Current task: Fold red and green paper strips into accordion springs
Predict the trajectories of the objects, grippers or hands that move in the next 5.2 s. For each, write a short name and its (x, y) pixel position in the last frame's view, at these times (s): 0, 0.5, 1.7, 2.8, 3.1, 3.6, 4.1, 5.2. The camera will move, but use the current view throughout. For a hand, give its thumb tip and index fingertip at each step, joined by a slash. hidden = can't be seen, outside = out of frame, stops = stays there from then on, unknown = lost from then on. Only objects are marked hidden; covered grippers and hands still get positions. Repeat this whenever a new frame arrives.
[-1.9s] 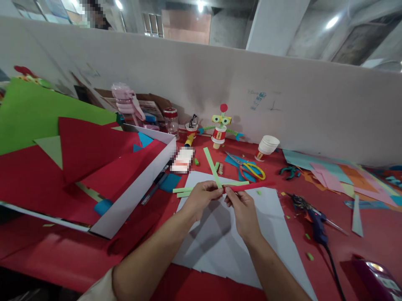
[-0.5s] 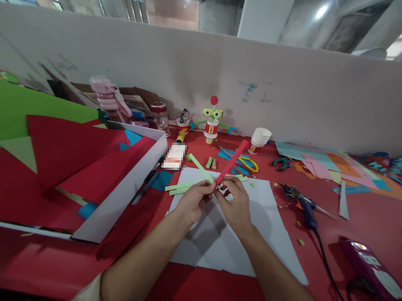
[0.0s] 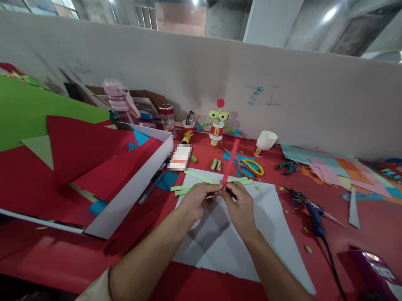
right hand: (221, 189)/(217, 187) (222, 190)/(221, 187) (223, 189)/(222, 184) stops

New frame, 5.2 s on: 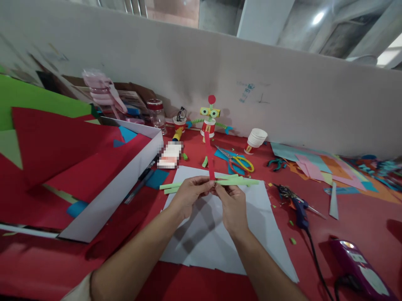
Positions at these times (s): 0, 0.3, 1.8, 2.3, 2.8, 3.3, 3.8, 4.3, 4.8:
joined red and green paper strips: (214, 181) (214, 180) (216, 199) (212, 190) (207, 180) (211, 185) (212, 182) stops
left hand: (217, 182)/(216, 182) (216, 181)/(216, 182) (218, 200)/(214, 203) (216, 190)/(212, 193) (208, 182)/(209, 180) (213, 185)/(211, 185) (212, 182)/(210, 182) (214, 184)/(212, 185) (216, 184)/(213, 187)
right hand: (216, 183)/(215, 182) (216, 183)/(213, 181) (220, 180)/(220, 187) (253, 170)/(246, 174) (211, 190)/(211, 178) (214, 190)/(210, 189) stops

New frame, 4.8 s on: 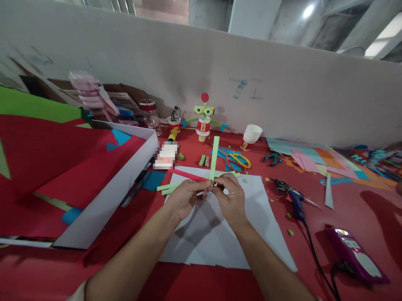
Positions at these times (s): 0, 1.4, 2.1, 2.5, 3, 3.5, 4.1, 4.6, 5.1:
left hand: (214, 182)/(211, 185) (210, 180)/(208, 180) (210, 183)/(207, 183) (212, 182)/(207, 180) (210, 178)/(206, 173) (214, 181)/(211, 175) (211, 180)/(211, 178) (205, 179)/(206, 179) (208, 179)/(204, 178)
right hand: (213, 185)/(209, 185) (213, 179)/(211, 179) (214, 180)/(212, 182) (211, 182)/(209, 181) (210, 183)/(209, 180) (212, 181)/(211, 183) (209, 183)/(208, 182) (229, 173)/(230, 176) (207, 186)/(209, 176)

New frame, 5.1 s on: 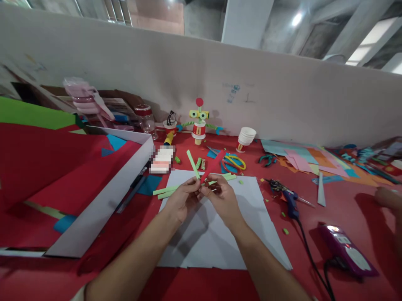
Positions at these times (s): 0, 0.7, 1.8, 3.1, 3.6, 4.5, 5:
joined red and green paper strips: (201, 180) (203, 183) (201, 182) (204, 181) (208, 180) stops
right hand: (202, 188)/(204, 178) (202, 188)/(202, 187) (202, 187)/(202, 181) (207, 183)/(205, 183) stops

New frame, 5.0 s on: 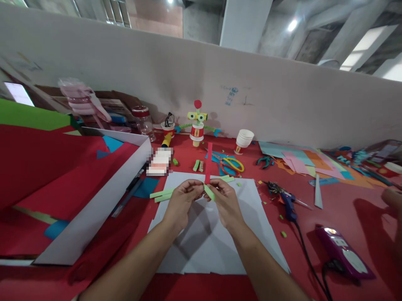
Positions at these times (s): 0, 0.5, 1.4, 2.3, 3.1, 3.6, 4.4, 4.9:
left hand: (206, 187)/(201, 185) (203, 183)/(196, 181) (207, 187)/(207, 187) (204, 189)/(203, 188) (204, 185)/(202, 186) (205, 186)/(203, 187) (203, 194)/(205, 198) (205, 185)/(205, 189)
right hand: (206, 186)/(206, 186) (203, 189)/(199, 187) (206, 186)/(205, 183) (198, 195)/(199, 188) (202, 188)/(199, 187) (201, 191)/(198, 182) (210, 187)/(201, 188) (214, 191)/(207, 192)

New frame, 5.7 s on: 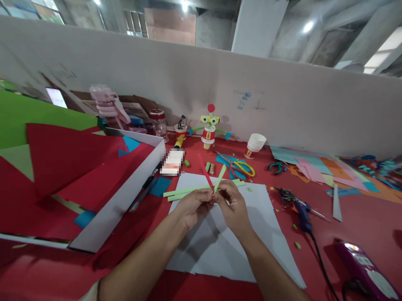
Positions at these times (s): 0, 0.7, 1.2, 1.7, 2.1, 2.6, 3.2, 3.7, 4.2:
left hand: (218, 196)/(212, 195) (219, 192)/(213, 193) (218, 189)/(216, 193) (218, 188)/(216, 193) (219, 189)/(218, 193) (217, 188)/(218, 190) (213, 189)/(212, 187) (220, 191)/(219, 188) (220, 190)/(218, 188)
right hand: (216, 193)/(215, 193) (215, 190)/(212, 191) (219, 187)/(215, 193) (219, 187)/(215, 189) (219, 187)/(217, 190) (223, 185)/(219, 190) (216, 191)/(217, 185) (222, 186)/(222, 184) (219, 188)/(219, 187)

